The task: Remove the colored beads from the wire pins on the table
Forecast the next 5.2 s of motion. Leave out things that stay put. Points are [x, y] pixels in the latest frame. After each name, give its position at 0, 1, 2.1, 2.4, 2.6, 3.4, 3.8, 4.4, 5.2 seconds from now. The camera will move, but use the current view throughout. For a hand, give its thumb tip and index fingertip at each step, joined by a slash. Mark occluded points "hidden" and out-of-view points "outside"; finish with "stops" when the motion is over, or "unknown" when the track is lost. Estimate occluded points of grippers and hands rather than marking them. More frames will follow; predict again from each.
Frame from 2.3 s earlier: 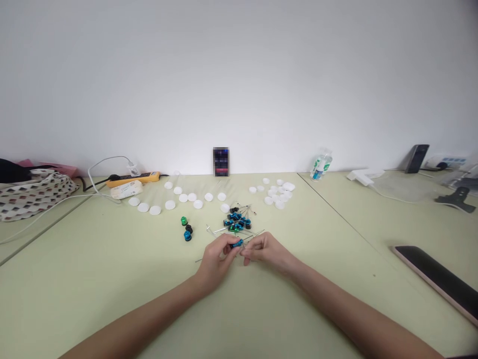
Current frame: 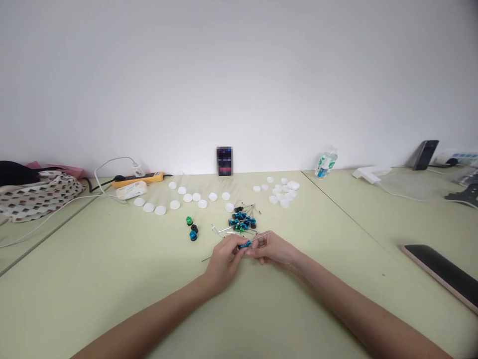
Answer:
blue bead: [245, 244] [241, 245] [208, 218] stops
green bead: [241, 228] [241, 228] [241, 228] [241, 228] [243, 228] [248, 225] [249, 226] [250, 228] [256, 235]
thin wire pin: hidden [253, 241] [240, 245] [239, 245] [239, 245] hidden hidden hidden hidden
left hand: [243, 250]/[249, 245] [243, 247]/[253, 239] [207, 220]/[209, 220] [211, 218]/[215, 214] [236, 230]/[239, 228] [245, 225]/[248, 226] [246, 226]/[250, 225] [248, 230]/[251, 226] [252, 233]/[259, 231]
right hand: [248, 254]/[256, 256] [249, 246]/[249, 246] [251, 248]/[250, 255] [249, 244]/[247, 253] [250, 242]/[247, 249] [257, 232]/[250, 236] [259, 231]/[251, 236] [259, 234]/[254, 239] [258, 246]/[260, 248]

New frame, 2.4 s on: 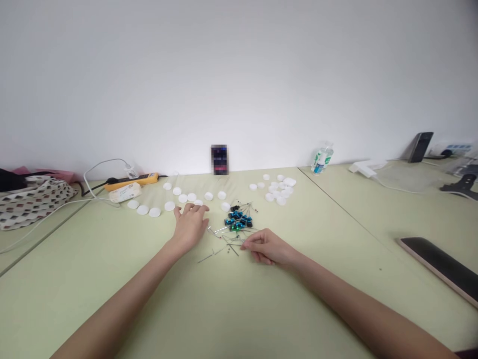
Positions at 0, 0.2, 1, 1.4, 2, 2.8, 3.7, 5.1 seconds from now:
green bead: [238, 227] [239, 227] [243, 224] [245, 225] [245, 227] [251, 234] [252, 233] [217, 214]
left hand: [207, 218]/[210, 214] [232, 230]/[235, 227] [241, 224]/[244, 225] [242, 225]/[246, 224] [244, 229]/[247, 225] [248, 233]/[255, 230] [250, 234]/[257, 231] [220, 216]/[221, 214]
right hand: [245, 244]/[243, 252] [246, 242]/[244, 249] [253, 230]/[246, 235] [254, 230]/[247, 236] [255, 233]/[250, 238] [254, 245]/[257, 247] [253, 246]/[253, 244] [255, 230]/[251, 232]

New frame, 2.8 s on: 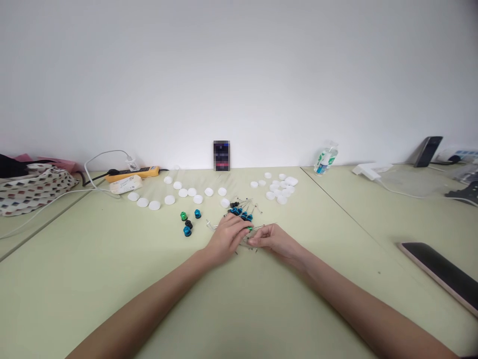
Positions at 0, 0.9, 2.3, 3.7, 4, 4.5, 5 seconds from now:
green bead: [250, 231] [251, 231] [216, 210] [215, 214] stops
blue bead: hidden hidden [241, 222] [244, 222] [246, 222] [249, 225] [252, 230]
left hand: [247, 230]/[254, 228] [248, 232]/[256, 229] [219, 212]/[221, 210] [242, 221]/[248, 229] [243, 226]/[246, 230] [245, 227]/[249, 228] [247, 230]/[251, 236]
right hand: [252, 243]/[255, 244] [251, 244]/[251, 242] [254, 228]/[250, 230] [254, 226]/[251, 230] [255, 229]/[252, 232] [252, 233]/[257, 236] [253, 243]/[261, 243]

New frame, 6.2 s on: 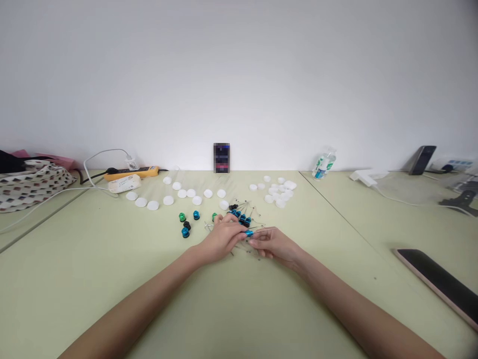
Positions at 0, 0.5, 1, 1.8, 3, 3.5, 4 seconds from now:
blue bead: [249, 233] [250, 234] [247, 232] [245, 232] [203, 211] stops
thin wire pin: [259, 230] [260, 230] [257, 228] [254, 229] [253, 233] [251, 236] hidden
left hand: [246, 233]/[249, 240] [247, 234]/[248, 241] [244, 232]/[242, 242] [246, 233]/[242, 243] [206, 213]/[205, 212] [226, 220]/[235, 215] [234, 230]/[238, 230]
right hand: [251, 243]/[250, 243] [250, 245]/[260, 246] [250, 241]/[250, 245] [252, 231]/[256, 235] [258, 224]/[259, 227] [254, 226]/[256, 232] [247, 238]/[247, 241]

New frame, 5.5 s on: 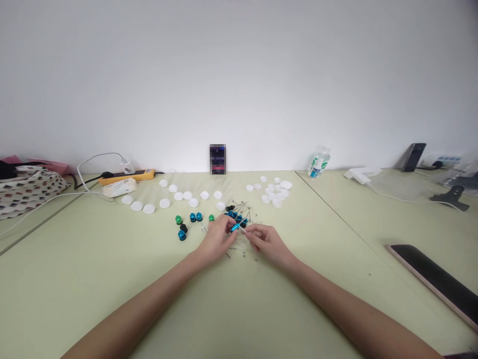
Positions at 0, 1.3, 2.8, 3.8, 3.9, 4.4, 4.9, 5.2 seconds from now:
blue bead: [235, 227] [240, 233] [242, 235] [240, 237] [240, 238] [239, 235] [198, 201] [187, 208]
thin wire pin: [245, 219] [254, 226] [256, 230] [251, 232] [251, 232] [249, 230] stops
left hand: [236, 230]/[236, 227] [240, 237]/[242, 232] [242, 239]/[245, 235] [240, 239]/[249, 233] [241, 239]/[249, 234] [238, 237]/[247, 231] [203, 203]/[204, 202] [190, 209]/[192, 208]
right hand: [247, 233]/[242, 235] [246, 242]/[252, 243] [245, 247]/[253, 247] [246, 242]/[250, 243] [246, 241]/[250, 241] [249, 230]/[248, 235] [251, 232]/[247, 227] [248, 232]/[251, 239]

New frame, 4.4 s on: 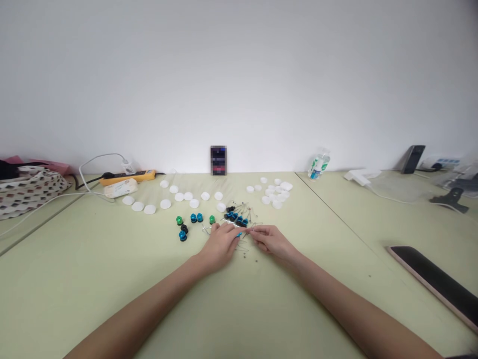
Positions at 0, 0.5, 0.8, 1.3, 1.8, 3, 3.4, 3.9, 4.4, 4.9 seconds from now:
blue bead: [240, 235] [199, 202] [188, 209] [187, 210] stops
blue bead: hidden [241, 223] [241, 223] [241, 223] [244, 222] [248, 219] [248, 218] [249, 218] [252, 221] [254, 222]
left hand: [238, 238]/[248, 232] [204, 204]/[205, 202] [190, 210]/[193, 209] [188, 214]/[193, 209] [245, 226]/[242, 223] [248, 224]/[245, 221] [247, 223]/[248, 218] [247, 223]/[250, 219] [247, 224]/[253, 221] [248, 225]/[256, 224]
right hand: [250, 231]/[248, 235] [251, 232]/[247, 228] [249, 233]/[252, 240] [243, 242]/[245, 253] [253, 224]/[253, 229] [255, 221]/[255, 227] [257, 221]/[255, 227] [256, 222]/[255, 228] [254, 227]/[258, 232] [253, 232]/[254, 232]

